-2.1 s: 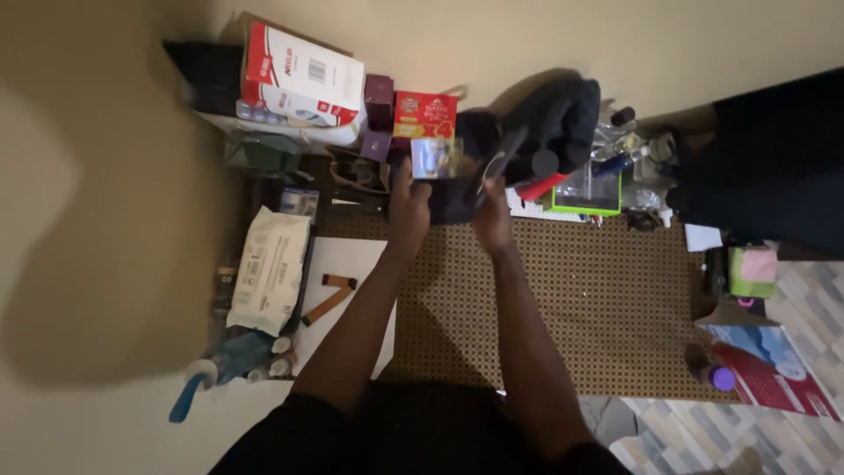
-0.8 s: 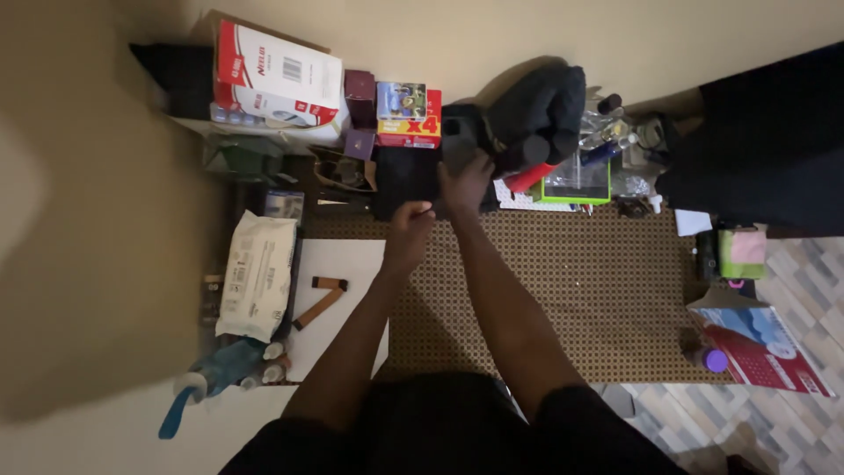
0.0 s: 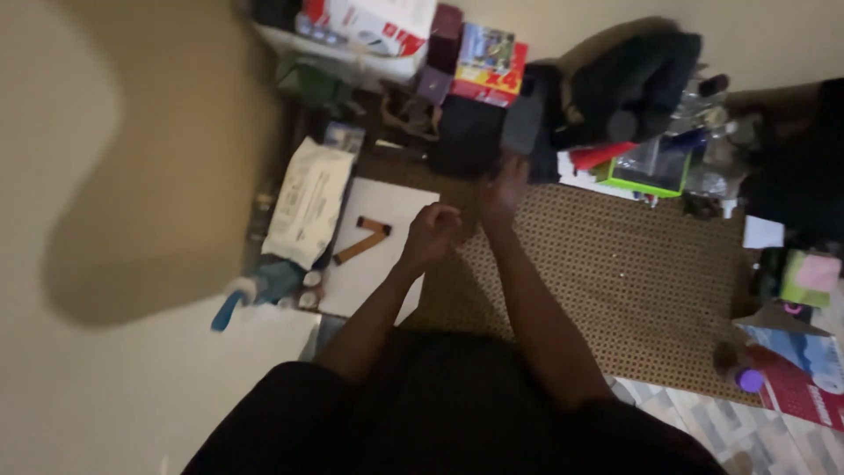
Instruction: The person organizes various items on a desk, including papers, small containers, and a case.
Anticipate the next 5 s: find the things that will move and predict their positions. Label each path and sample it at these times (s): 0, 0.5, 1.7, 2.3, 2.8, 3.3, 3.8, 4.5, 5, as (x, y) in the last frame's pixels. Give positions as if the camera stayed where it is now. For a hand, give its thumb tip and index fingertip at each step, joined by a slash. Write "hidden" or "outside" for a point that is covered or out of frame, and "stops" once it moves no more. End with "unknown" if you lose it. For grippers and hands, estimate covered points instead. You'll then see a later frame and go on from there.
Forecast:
white paper sheets: (376, 251) (376, 251) (385, 255) (381, 256) (413, 248) (478, 250) (508, 269) (507, 245) (498, 253)
long tan watch strap: (359, 248) hidden hidden hidden hidden (389, 227) (393, 237) stops
short tan watch strap: (373, 226) (380, 232) (366, 231) (367, 231) (367, 220) (379, 211) (391, 203) stops
left hand: (462, 221)/(458, 216) (369, 241)/(371, 221) (362, 244)/(365, 239) (368, 240)/(361, 242) (366, 231)/(361, 226) (400, 230)/(387, 221) (456, 271)/(438, 240) (461, 267)/(453, 250) (454, 272)/(451, 255)
right hand: (490, 170)/(513, 149) (419, 249)/(424, 238) (414, 261)/(426, 257) (416, 221)/(418, 217) (460, 215)/(459, 218) (526, 234)/(526, 228) (527, 280)/(552, 259) (529, 306)/(557, 279) (539, 315)/(547, 305)

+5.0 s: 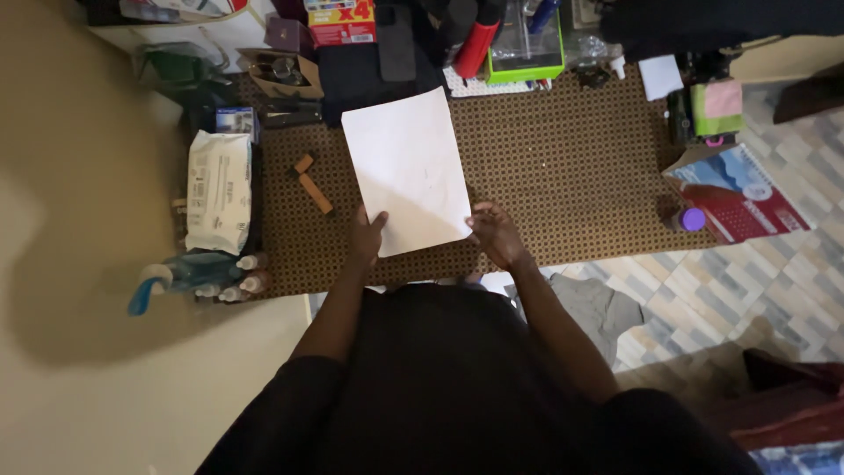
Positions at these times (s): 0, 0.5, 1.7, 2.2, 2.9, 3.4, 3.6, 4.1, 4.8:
white paper sheets: (409, 172) (409, 175) (587, 314) (574, 278) (622, 222) (604, 207) (605, 215) (595, 226) (599, 329)
wooden desk drawer: hidden hidden hidden hidden hidden (617, 244) (632, 245) (632, 264) (630, 282)
brown patterned tablecloth: (494, 172) (494, 172) (494, 172) (464, 199) (511, 197) (517, 189) stops
left hand: (385, 210)/(380, 198) (380, 210)/(376, 200) (556, 334)/(549, 322) (549, 316)/(543, 301) (591, 266)/(586, 247) (578, 249)/(573, 231) (577, 255)/(569, 243) (566, 269)/(558, 249) (566, 340)/(565, 325)
right hand: (471, 218)/(475, 207) (456, 249)/(451, 240) (629, 268)/(615, 259) (631, 254)/(619, 243) (689, 246)/(704, 233) (642, 253)/(629, 241) (624, 236)/(609, 220) (629, 274)/(618, 278) (634, 337)/(612, 320)

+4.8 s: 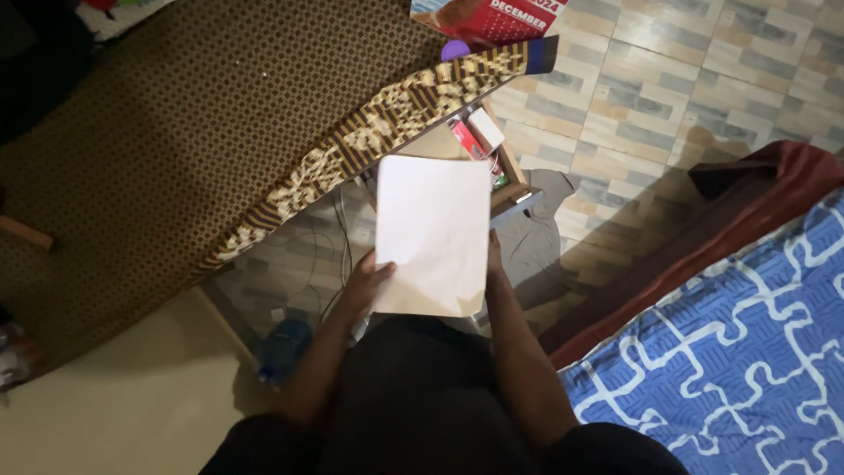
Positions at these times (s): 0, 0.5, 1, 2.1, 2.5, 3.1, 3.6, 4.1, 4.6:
white paper sheets: (431, 235) (431, 205) (451, 195) (434, 180) (444, 176) (442, 182) (445, 166) (428, 147) hidden
wooden desk drawer: (462, 165) (456, 178) (444, 193) (447, 190) (448, 185) (447, 187) (445, 176) (428, 151) (418, 144)
left hand: (394, 264)/(397, 247) (408, 241)/(406, 223) (424, 236)/(419, 221) (411, 204)/(388, 189) (419, 201)/(399, 185) (413, 217)/(391, 208) (438, 202)/(425, 165) (402, 201)/(395, 179) (388, 177)/(370, 135)
right hand: (487, 224)/(464, 214) (474, 230)/(462, 221) (466, 246)/(462, 227) (464, 224)/(466, 222) (465, 224)/(469, 223) (465, 228)/(470, 224) (463, 202)/(467, 211) (464, 149)/(439, 151) (441, 137)/(416, 131)

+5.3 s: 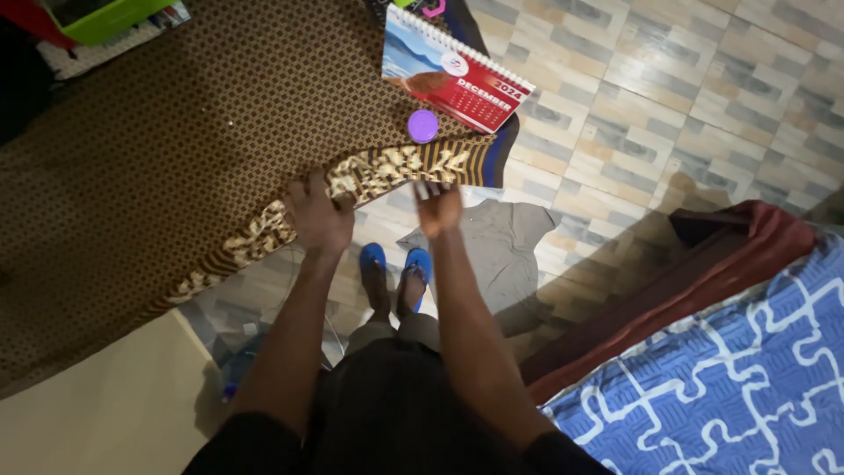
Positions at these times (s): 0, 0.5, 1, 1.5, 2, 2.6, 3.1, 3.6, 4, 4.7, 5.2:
long tan watch strap: outside outside outside outside outside outside outside outside outside outside (28, 257)
brown patterned tablecloth: (191, 158) (206, 173) (197, 181) stops
small bottle with purple cap: (422, 127) (422, 127) (418, 131) (310, 13) outside stops
red and blue desk calendar: (452, 73) (452, 73) (452, 73) (452, 73) (452, 73) (469, 81) (481, 78) (502, 63) stops
left hand: (346, 202)/(315, 167) (386, 251)/(383, 244) (359, 235)/(348, 197) (346, 211)/(349, 190) (294, 95)/(295, 81) (428, 60)/(431, 5) (428, 56)/(435, 10) (276, 147)/(257, 123) (125, 259)/(122, 255) outside (26, 285)/(23, 277)
right hand: (455, 178)/(440, 167) (522, 179)/(527, 176) (416, 140)/(426, 113) (299, 28)/(307, 1) (319, 4)/outside (528, 108)/(524, 117) (560, 71)/(559, 74) (383, 20)/outside (66, 171)/(64, 164) outside outside

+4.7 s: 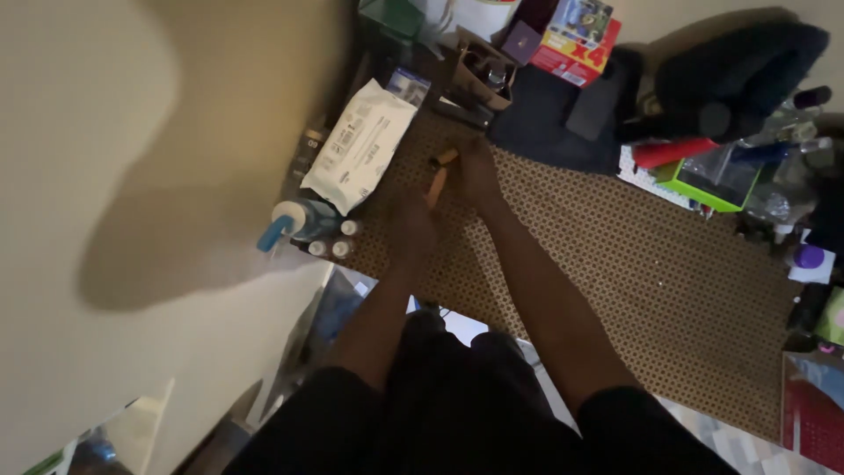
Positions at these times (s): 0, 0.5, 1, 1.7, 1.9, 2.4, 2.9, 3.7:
long tan watch strap: (435, 189) (434, 210) (433, 244) (453, 223) (462, 224) (505, 197) (486, 205) (483, 195)
short tan watch strap: (446, 157) (453, 221) (452, 222) hidden hidden hidden hidden hidden
white pack of wipes: (360, 145) (360, 145) (360, 145) (363, 144) (383, 148) (437, 182) (435, 198) (435, 198)
flat black watch box: hidden hidden hidden hidden hidden (357, 163) (364, 155) (409, 133)
left hand: (421, 213)/(419, 207) (419, 227)/(419, 218) (432, 244)/(439, 238) (392, 167)/(341, 115) (393, 165)/(353, 117) (457, 213)/(424, 160) (415, 157)/(354, 115) (437, 171)/(376, 95)
right hand: (452, 162)/(459, 159) (460, 211)/(457, 207) (437, 228)/(452, 196) (446, 218)/(446, 231) (453, 222)/(451, 231) (512, 191)/(488, 193) (487, 198)/(472, 195) (480, 192)/(474, 192)

